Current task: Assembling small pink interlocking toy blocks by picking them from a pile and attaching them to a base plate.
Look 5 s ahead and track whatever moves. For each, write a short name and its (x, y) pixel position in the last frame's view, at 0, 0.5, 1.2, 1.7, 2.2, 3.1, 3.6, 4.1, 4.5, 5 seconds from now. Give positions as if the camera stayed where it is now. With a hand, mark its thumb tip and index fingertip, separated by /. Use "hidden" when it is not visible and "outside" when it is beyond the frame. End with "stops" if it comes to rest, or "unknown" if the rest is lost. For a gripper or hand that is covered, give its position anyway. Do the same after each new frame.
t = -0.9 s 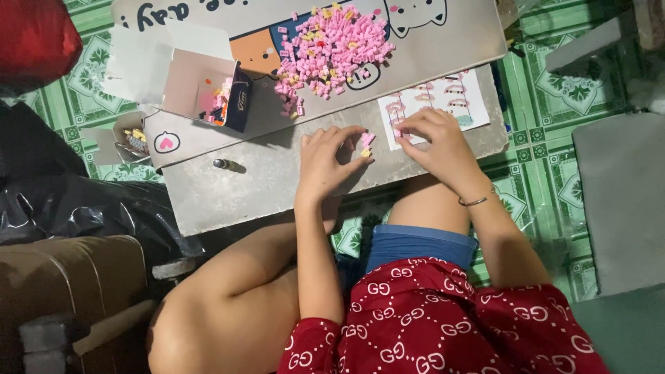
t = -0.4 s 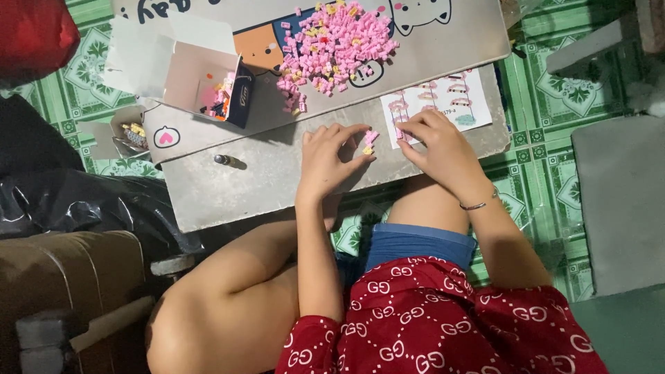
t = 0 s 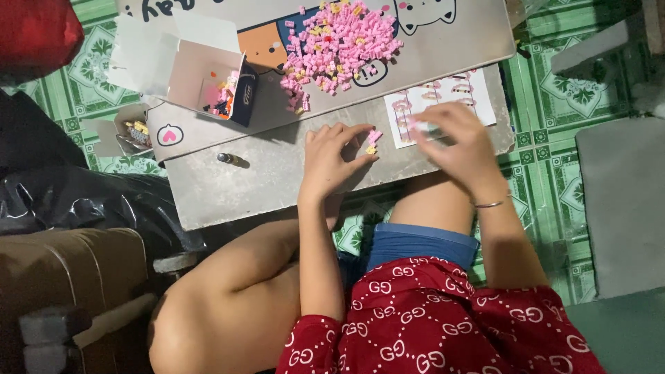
small pink toy block: (412, 125) (414, 127) (377, 149) stops
small pink toy block: hidden hidden hidden hidden hidden hidden (378, 54) (412, 72) (440, 109) (434, 115)
right hand: (414, 133)/(412, 122) (417, 133)/(416, 123) (380, 152)/(379, 147) (380, 153)/(381, 151) (382, 156)/(380, 154) (410, 72)/(402, 48) (377, 62)/(377, 49) (411, 79)/(416, 72) (447, 117)/(440, 113) (442, 125)/(434, 121)

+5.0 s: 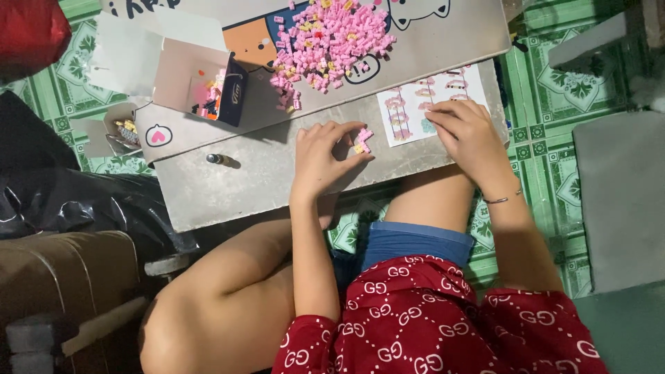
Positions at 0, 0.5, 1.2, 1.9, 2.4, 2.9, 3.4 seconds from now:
small pink toy block: (427, 112) (431, 120) (392, 124) (442, 99) (436, 99) stops
left hand: (374, 157)/(362, 127) (372, 158)/(362, 127) (370, 157)/(362, 128) (395, 206)/(389, 194) (326, 247)/(322, 255) (324, 240)/(323, 246) (374, 162)/(349, 135)
right hand: (435, 122)/(427, 119) (437, 124)/(433, 122) (393, 129)/(389, 126) (442, 104)/(444, 97) (437, 104)/(437, 98) stops

